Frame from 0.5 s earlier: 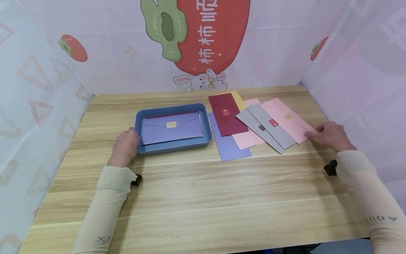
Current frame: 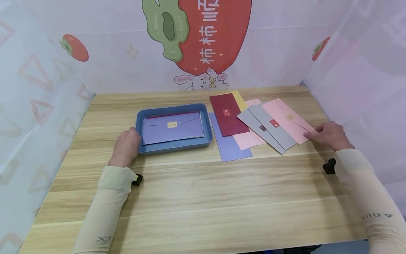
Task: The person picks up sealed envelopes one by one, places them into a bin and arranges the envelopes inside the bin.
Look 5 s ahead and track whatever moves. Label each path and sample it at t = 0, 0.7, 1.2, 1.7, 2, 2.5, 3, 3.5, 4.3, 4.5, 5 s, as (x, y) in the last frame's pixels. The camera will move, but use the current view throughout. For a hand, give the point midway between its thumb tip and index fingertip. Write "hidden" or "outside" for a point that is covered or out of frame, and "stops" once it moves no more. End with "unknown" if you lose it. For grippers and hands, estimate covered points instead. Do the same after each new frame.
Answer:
pink envelope with gold seal: (289, 120) (291, 118) (292, 114) (293, 111) (292, 110) (289, 111) (285, 111) (284, 111) (273, 110) (271, 110) (264, 109)
right hand: (310, 134) (312, 133) (313, 127) (318, 118) (317, 116) (314, 114) (311, 116) (309, 116) (299, 112) (298, 110) (291, 108)

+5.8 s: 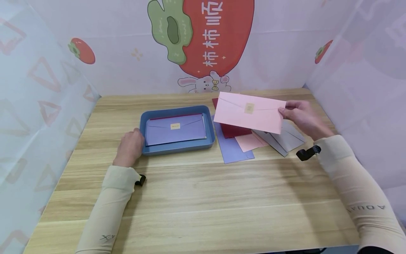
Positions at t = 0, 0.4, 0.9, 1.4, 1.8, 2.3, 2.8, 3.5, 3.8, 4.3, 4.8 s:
pink envelope with gold seal: (249, 111) (240, 112) (231, 112) (224, 113) (218, 114) (207, 114) (198, 116) (186, 119) (183, 122) (180, 126) (176, 126)
right hand: (275, 108) (266, 106) (257, 105) (250, 106) (242, 106) (232, 106) (222, 107) (209, 109) (204, 111) (198, 115) (196, 119)

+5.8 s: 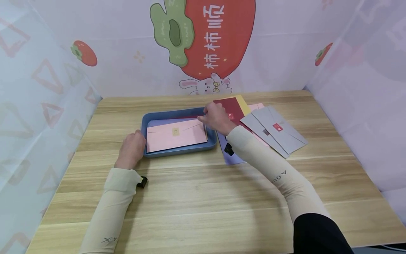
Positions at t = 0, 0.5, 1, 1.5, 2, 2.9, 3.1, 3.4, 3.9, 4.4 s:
right hand: (196, 116) (207, 118) (218, 114) (229, 117) (240, 116) (266, 123) (272, 124) (278, 128) (293, 132) (301, 143)

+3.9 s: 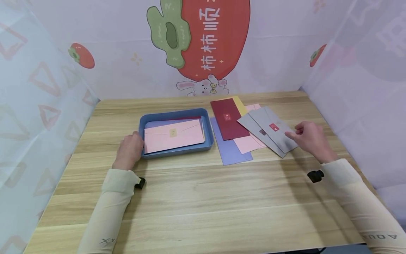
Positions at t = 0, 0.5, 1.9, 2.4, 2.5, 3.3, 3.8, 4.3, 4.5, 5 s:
gray envelope with red heart seal: (273, 130) (273, 130) (274, 128) (275, 124) (275, 123) (277, 115) (274, 113) (268, 112) (266, 111) (261, 111)
right hand: (289, 132) (297, 142) (297, 144) (299, 131) (301, 127) (303, 114) (302, 110) (297, 108) (295, 108) (290, 106)

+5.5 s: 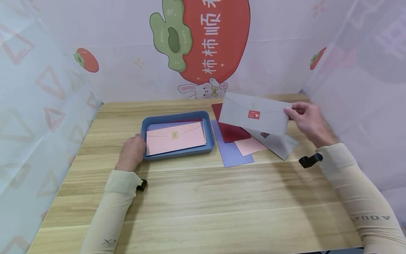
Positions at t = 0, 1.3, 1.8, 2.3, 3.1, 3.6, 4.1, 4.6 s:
gray envelope with red heart seal: (255, 114) (235, 117) (229, 117) (223, 119) (215, 121) (208, 121) (200, 123) (192, 125)
right hand: (283, 109) (261, 110) (255, 110) (248, 111) (239, 112) (231, 112) (223, 112) (213, 113)

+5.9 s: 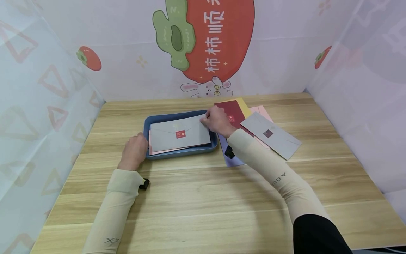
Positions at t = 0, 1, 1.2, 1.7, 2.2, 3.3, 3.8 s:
right hand: (199, 123) (207, 119) (211, 118) (224, 119) (237, 121) (262, 123) (273, 126)

